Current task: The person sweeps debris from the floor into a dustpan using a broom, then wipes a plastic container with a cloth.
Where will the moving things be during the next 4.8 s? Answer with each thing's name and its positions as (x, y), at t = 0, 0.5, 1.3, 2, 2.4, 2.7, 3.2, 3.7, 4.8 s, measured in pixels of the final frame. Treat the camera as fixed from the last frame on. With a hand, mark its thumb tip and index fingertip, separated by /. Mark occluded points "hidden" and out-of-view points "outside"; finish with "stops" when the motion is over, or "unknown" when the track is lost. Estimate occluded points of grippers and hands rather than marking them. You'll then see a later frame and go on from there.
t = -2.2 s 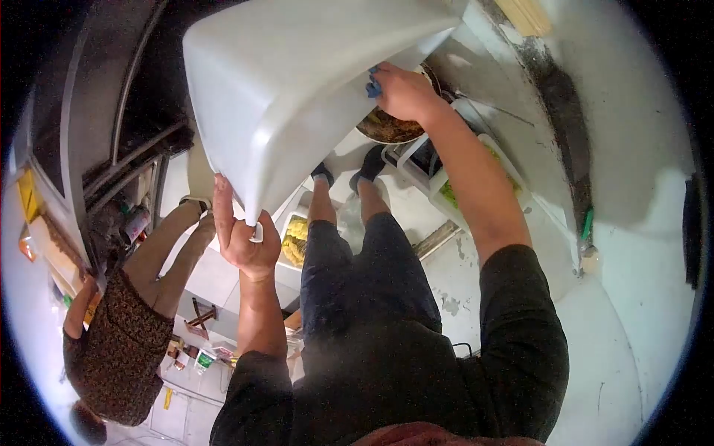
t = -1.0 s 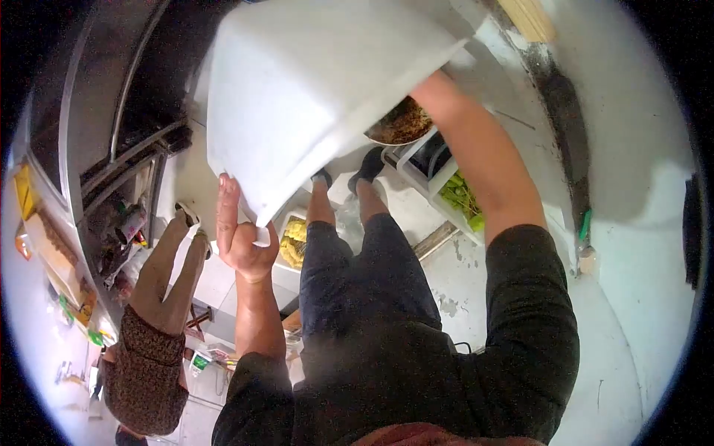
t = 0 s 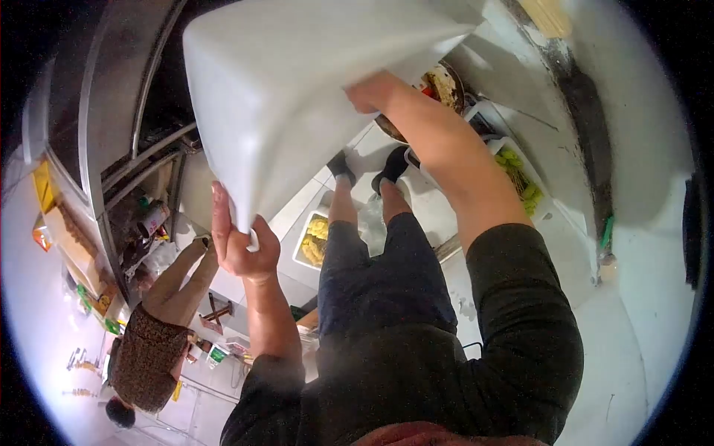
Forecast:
white plastic tub: (301, 95) (276, 92) (269, 101) (280, 100) (262, 108) (244, 116) (231, 125) (216, 125) (260, 104)
blue cleaning cloth: hidden hidden (305, 99) (228, 120) (207, 106) (289, 58) (299, 38) (285, 35) hidden
left hand: (242, 213)/(243, 230) (227, 191)/(230, 201) (232, 212)/(232, 219) (234, 211)/(237, 223) (220, 211)/(217, 201) (207, 212)/(204, 209) (207, 226)/(207, 230) (212, 225)/(212, 235) (240, 227)/(230, 252)
right hand: (366, 97)/(361, 95) (429, 114)/(429, 104) (319, 128)/(312, 109) (261, 138)/(248, 123) (231, 144)/(209, 118) (283, 69)/(291, 52) (301, 40)/(310, 25) (285, 13)/outside (358, 70)/(360, 65)

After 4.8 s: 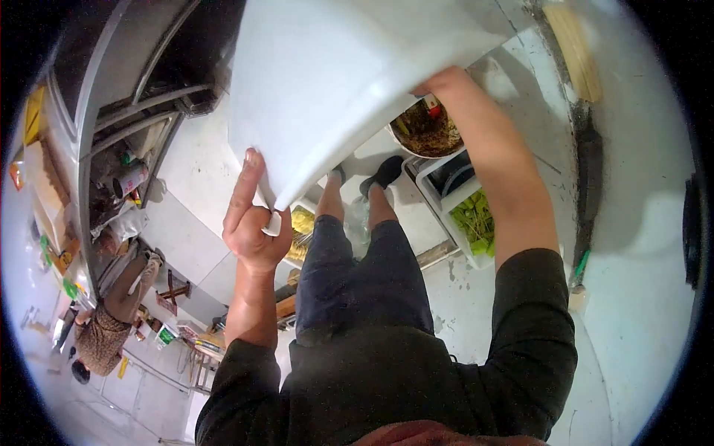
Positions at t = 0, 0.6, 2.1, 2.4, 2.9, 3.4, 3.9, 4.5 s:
white plastic tub: (340, 72) (336, 61) (312, 84) (322, 117) (241, 126) (98, 183) (63, 236) (148, 424)
blue cleaning cloth: hidden hidden (460, 117) (484, 112) (518, 185) (392, 65) hidden (101, 308)
left hand: (275, 193)/(261, 217) (251, 177)/(240, 209) (244, 173)/(232, 157) (257, 198)/(252, 182) (210, 235)/(207, 208) (146, 276)/(138, 252) (124, 289)/(122, 279) (140, 368)/(141, 367)
right hand: (408, 75)/(408, 71) (391, 83)/(391, 78) (474, 120)/(479, 112) (485, 111)/(491, 100) (535, 140)/(546, 114) (378, 22)/outside unknown

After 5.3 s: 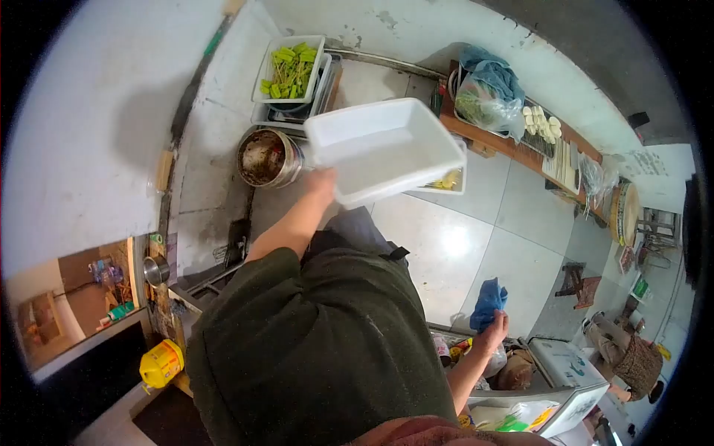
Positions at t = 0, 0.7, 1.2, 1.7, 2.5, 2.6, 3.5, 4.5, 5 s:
white plastic tub: (383, 151) (270, 105) (275, 67) (286, 64) (295, 55) stops
blue cleaning cloth: (488, 304) (453, 231) (442, 198) (438, 205) (477, 327) (430, 341) (406, 386) hidden hidden
green and white food bag: (518, 421) (518, 421) (518, 421) (518, 421) (518, 421) (518, 421) (518, 421) outside (512, 445)
left hand: (333, 172)/(332, 169) (254, 147)/(254, 149) (267, 102)/(269, 102) (272, 94)/(278, 99) (336, 105)/(331, 109) (359, 120)/(352, 121) (523, 240)/(518, 237) (557, 292)/(556, 289) (575, 310)/(574, 308)
right hand: (498, 312)/(497, 308) (467, 231)/(467, 234) (451, 199)/(453, 200) (447, 203)/(448, 208) (466, 331)/(464, 334) (433, 342)/(428, 347) (401, 396)/(395, 393) outside outside

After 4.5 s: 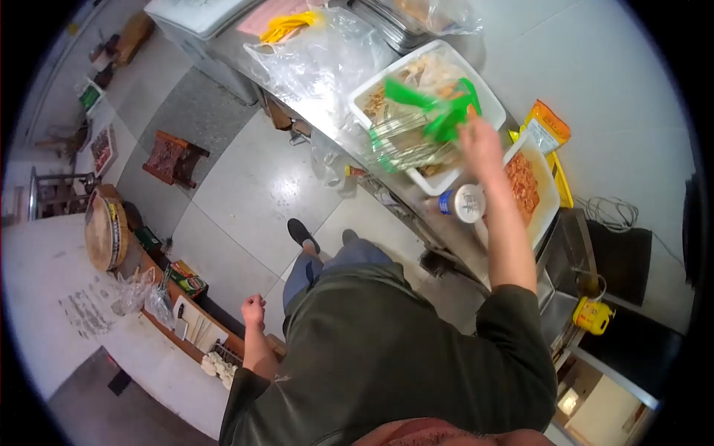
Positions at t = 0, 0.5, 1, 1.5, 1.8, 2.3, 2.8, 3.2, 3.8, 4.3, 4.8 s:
green and white food bag: (424, 120) (418, 123) (399, 108) hidden hidden hidden hidden hidden hidden hidden hidden
left hand: (257, 294)/(260, 299) (215, 243)/(218, 247) (230, 244)/(232, 250) (210, 289)/(217, 294) (169, 307)/(177, 308) (207, 305)/(216, 303) (137, 289)/(143, 289) (120, 292)/(127, 292) (165, 277)/(173, 280) (160, 283)/(162, 282) (150, 289)/(153, 289)
right hand: (458, 131)/(462, 123) (442, 152)/(446, 145) (367, 135)/(371, 114) (190, 156)/(188, 144) (171, 178)/(175, 169) (146, 152)/(152, 148) (104, 175)/(109, 170) (103, 173)/(108, 170) (110, 174)/(113, 170) (111, 182)/(115, 178) (106, 190)/(109, 186)

